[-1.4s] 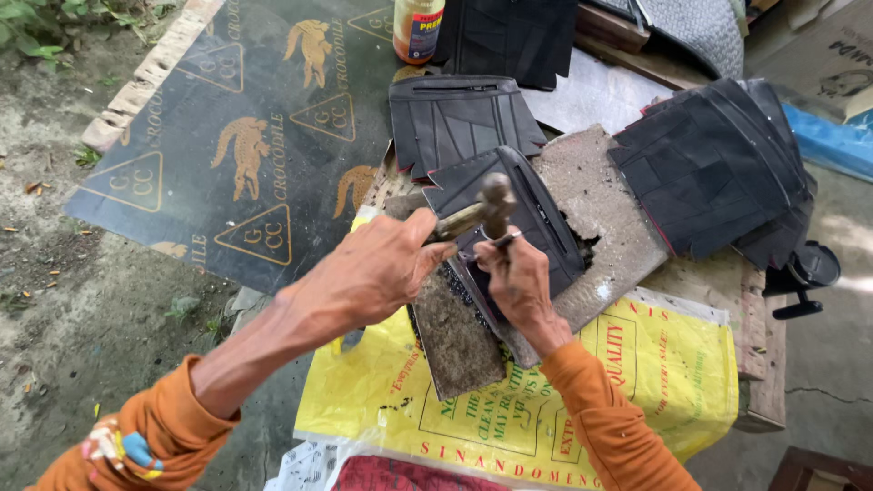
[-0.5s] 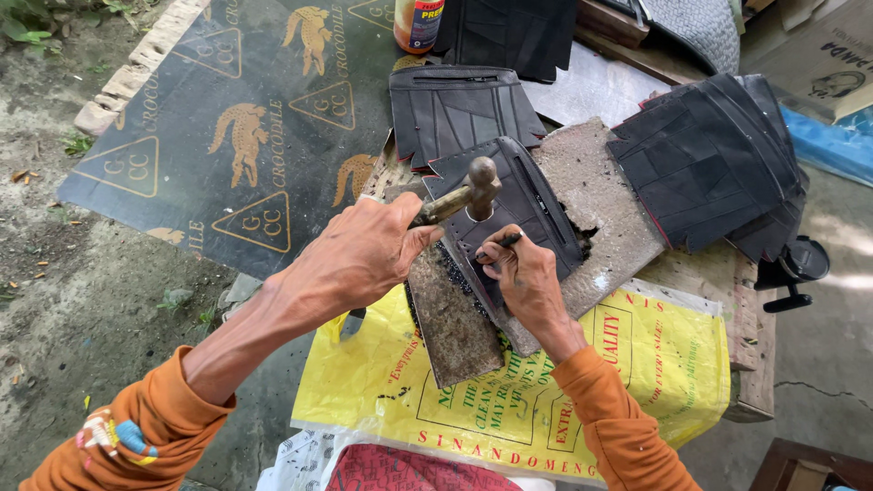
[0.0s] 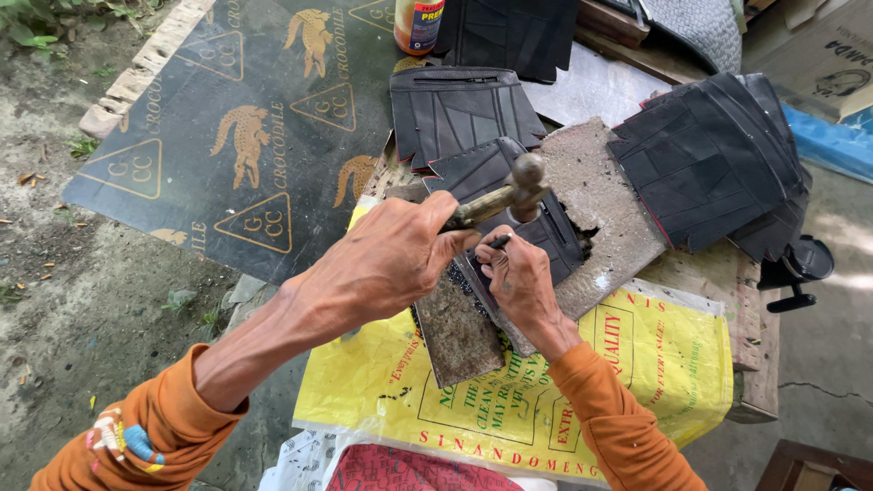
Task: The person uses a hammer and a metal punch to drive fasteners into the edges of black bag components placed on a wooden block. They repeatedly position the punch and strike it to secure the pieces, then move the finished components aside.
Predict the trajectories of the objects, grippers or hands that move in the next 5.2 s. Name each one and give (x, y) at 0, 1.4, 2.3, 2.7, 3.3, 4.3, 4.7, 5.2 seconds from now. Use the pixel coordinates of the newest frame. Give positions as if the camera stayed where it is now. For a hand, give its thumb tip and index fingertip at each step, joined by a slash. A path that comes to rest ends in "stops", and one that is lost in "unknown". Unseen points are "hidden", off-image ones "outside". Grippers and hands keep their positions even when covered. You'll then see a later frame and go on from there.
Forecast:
ball-peen hammer with wooden handle: (473, 213) (466, 209) (444, 198) (493, 209) (360, 260) (304, 224) stops
slim metal punch: (494, 244) (493, 251) (500, 254) (493, 257) (587, 262) (542, 310) (576, 288) (558, 274)
left hand: (469, 235)/(439, 233) (471, 235)/(434, 233) (443, 231)/(413, 232) (490, 253)/(468, 232) (373, 275)/(354, 270) (457, 198)/(432, 166) (440, 177)/(424, 165) (439, 173)/(429, 172)
right hand: (483, 242)/(486, 250) (479, 251)/(489, 259) (489, 255)/(489, 258) (482, 260)/(479, 250) (580, 257)/(566, 264) (534, 312)/(537, 308) (564, 285)/(561, 283) (561, 266)/(550, 269)

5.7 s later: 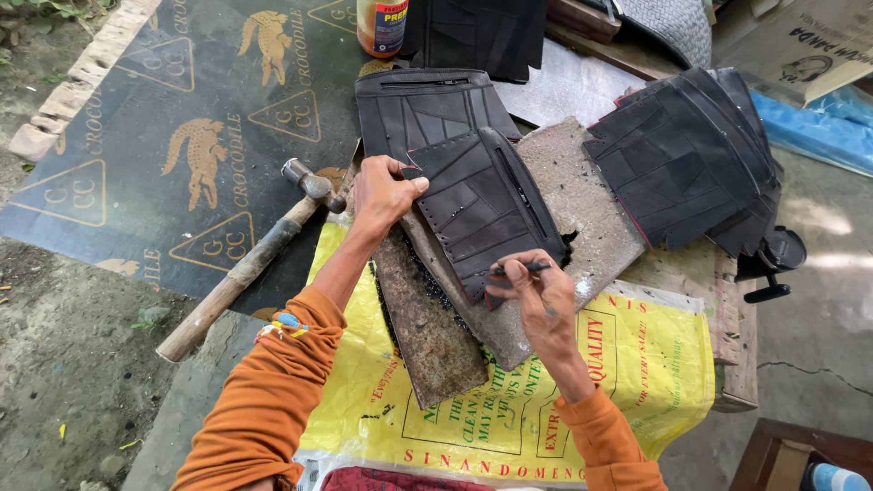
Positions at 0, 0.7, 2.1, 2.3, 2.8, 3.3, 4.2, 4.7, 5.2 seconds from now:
ball-peen hammer with wooden handle: (271, 243) (267, 246) (462, 150) (447, 245) (415, 236) (469, 231) (381, 187) (369, 156) (362, 156)
slim metal punch: (520, 267) (491, 255) (472, 255) (474, 261) (486, 255) (481, 257) (532, 272) (535, 273) (483, 255)
black leather bag panel with zipper: (483, 210) (490, 232) (490, 232) (490, 232) (490, 232) (490, 232) (483, 218) (469, 210) (454, 199)
left hand: (423, 184)/(408, 180) (360, 195)/(335, 161) (467, 211)/(442, 213) (454, 264)/(421, 259) (415, 265)/(382, 262) (469, 264)/(442, 259) (415, 200)/(390, 195) (408, 182)/(373, 159) (406, 172)/(369, 158)
right hand: (515, 261)/(504, 266) (478, 252)/(478, 259) (461, 253)/(469, 259) (463, 254)/(466, 256) (474, 253)/(479, 261) (467, 257)/(476, 263) (530, 258)/(521, 268) (541, 265)/(529, 270) (476, 249)/(471, 260)

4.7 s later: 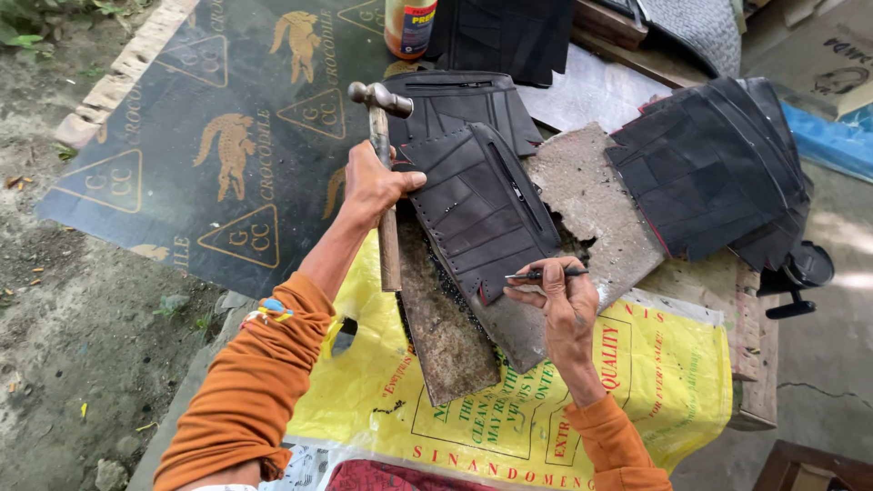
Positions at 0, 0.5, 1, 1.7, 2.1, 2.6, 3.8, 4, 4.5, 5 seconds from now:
ball-peen hammer with wooden handle: (382, 153) (374, 153) (353, 131) (465, 247) (528, 183) (467, 251) (446, 225) (490, 240) (483, 250) (397, 243)
slim metal punch: (546, 274) (493, 255) (487, 253) (486, 268) (484, 254) (477, 261) (488, 262) (487, 259) (487, 264) (572, 228)
black leather bag panel with zipper: (480, 209) (465, 198) (481, 208) stops
left hand: (420, 180)/(386, 156) (418, 170)/(382, 155) (387, 131)/(360, 144) (464, 265)/(427, 265) (515, 226)/(475, 219) (449, 257)/(426, 261) (444, 247)/(405, 247) (483, 266)/(445, 253) (498, 251)/(459, 246) (416, 262)/(407, 264)
right hand: (552, 266)/(539, 271) (486, 249)/(481, 259) (476, 251)/(477, 259) (474, 253)/(474, 257) (472, 262)/(474, 255) (464, 259)/(472, 264) (476, 262)/(478, 273) (482, 258)/(480, 266) (478, 263)/(479, 262) (577, 211)/(556, 227)

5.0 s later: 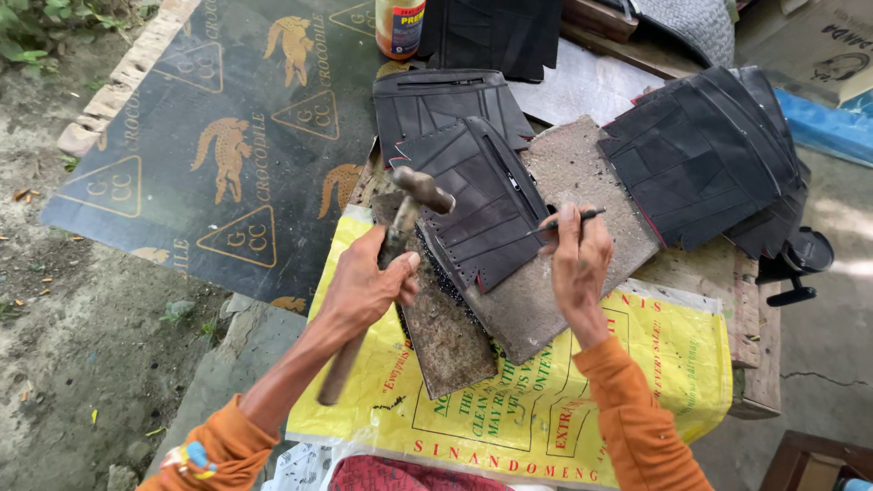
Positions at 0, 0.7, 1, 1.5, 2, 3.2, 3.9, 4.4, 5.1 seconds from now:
ball-peen hammer with wooden handle: (396, 239) (439, 189) (436, 196) (467, 191) (466, 185) (464, 174) (410, 149) (379, 178) (499, 63)
slim metal punch: (566, 221) (566, 315) (555, 313) (534, 303) (540, 301) (482, 228) (472, 226) (471, 226) (464, 224)
black leather bag panel with zipper: (475, 199) (521, 248) (525, 243) (515, 241) (515, 236) (515, 226) (520, 236) stops
left hand: (415, 256)/(406, 259) (448, 204)/(451, 194) (431, 216)/(433, 210) (444, 214)/(447, 200) (455, 219)/(452, 188) (448, 203)/(446, 182) (412, 175)/(393, 169) (394, 204)/(359, 203) (477, 129)/(444, 131)
right hand: (571, 205)/(551, 222) (582, 301)/(553, 315) (569, 300)/(543, 310) (549, 287)/(526, 305) (553, 290)/(535, 299) (478, 220)/(474, 228) (465, 225)/(464, 233) (458, 224)/(460, 232) (455, 226)/(454, 224)

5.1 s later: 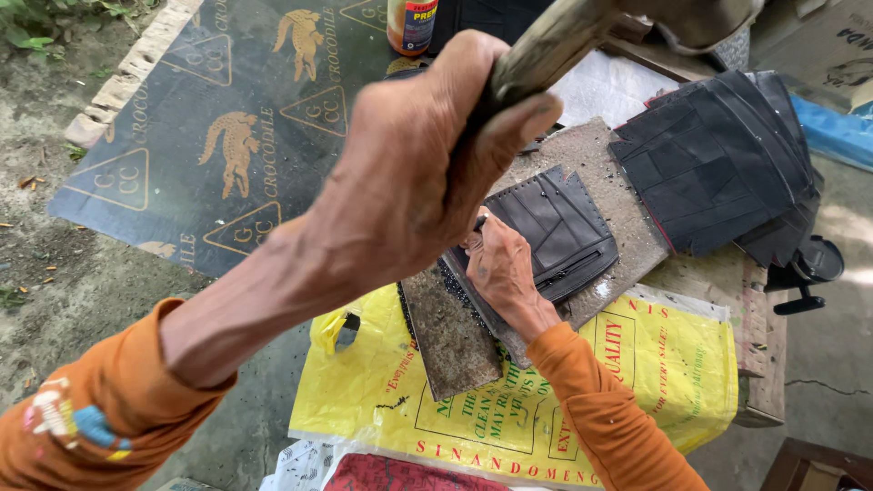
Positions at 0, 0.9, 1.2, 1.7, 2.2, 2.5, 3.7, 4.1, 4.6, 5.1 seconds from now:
ball-peen hammer with wooden handle: (535, 61) (439, 194) (510, 144) (443, 203) (445, 204) (514, 126) (481, 183) (506, 185) (469, 230) (464, 233)
slim metal punch: (479, 224) (488, 230) (477, 233) (491, 236) (489, 237) (479, 241) (488, 248) (498, 249) (484, 247) (488, 259)
left hand: (509, 130)/(472, 131) (430, 225)/(402, 212) (496, 192)/(467, 182) (430, 233)/(396, 228) (439, 234)/(405, 225) (486, 193)/(456, 182) (473, 217)/(441, 215) (512, 219)/(473, 210) (456, 247)/(422, 247) (454, 252)/(417, 250)
right hand: (470, 226)/(468, 223) (476, 230)/(479, 239) (470, 233)/(472, 240) (478, 236)/(480, 242) (475, 238)/(480, 248) (473, 242)/(474, 247) (479, 249)/(484, 259) (488, 245)/(487, 259) (482, 249)/(480, 260) (481, 252)/(483, 254)

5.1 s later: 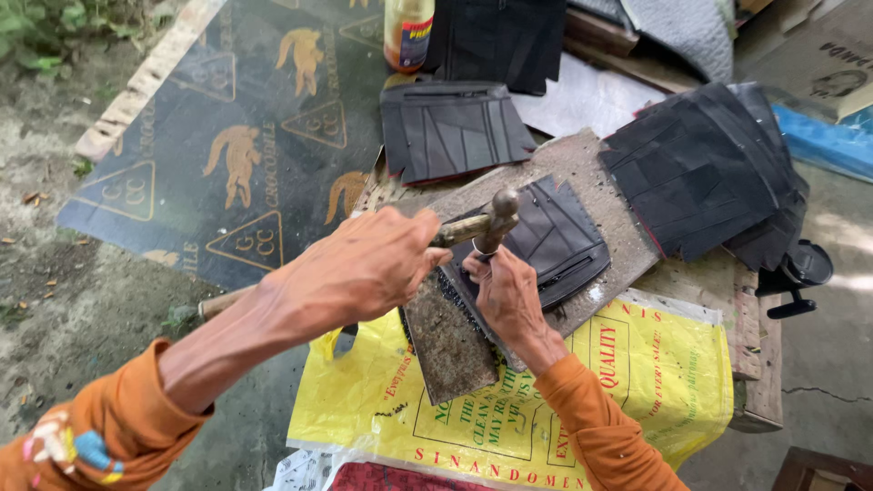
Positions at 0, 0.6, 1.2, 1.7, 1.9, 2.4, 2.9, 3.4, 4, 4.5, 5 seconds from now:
ball-peen hammer with wooden handle: (456, 232) (440, 221) (484, 206) (515, 185) (443, 229) (428, 253) (428, 251) (495, 204) (464, 244) (433, 251) (431, 251)
slim metal punch: (480, 259) (495, 251) (490, 253) (488, 256) (489, 259) (501, 266) (497, 264) (492, 256) (492, 265) (506, 269) (514, 274)
left hand: (446, 250)/(410, 250) (433, 249)/(395, 239) (470, 240)/(436, 234) (508, 231)/(475, 217) (432, 253)/(401, 246) (418, 275)/(394, 268) (419, 271)/(393, 269) (478, 245)/(445, 243) (447, 271)/(419, 267) (425, 273)/(396, 270) (428, 273)/(397, 272)
right hand: (473, 252)/(475, 254) (483, 251)/(486, 261) (479, 253)/(484, 265) (483, 263)/(473, 248) (481, 258)/(483, 261) (495, 265)/(492, 272) (491, 262)/(487, 269) (486, 260)/(490, 271) (485, 267)/(486, 269) (499, 268)/(497, 274) (509, 268)/(507, 274)

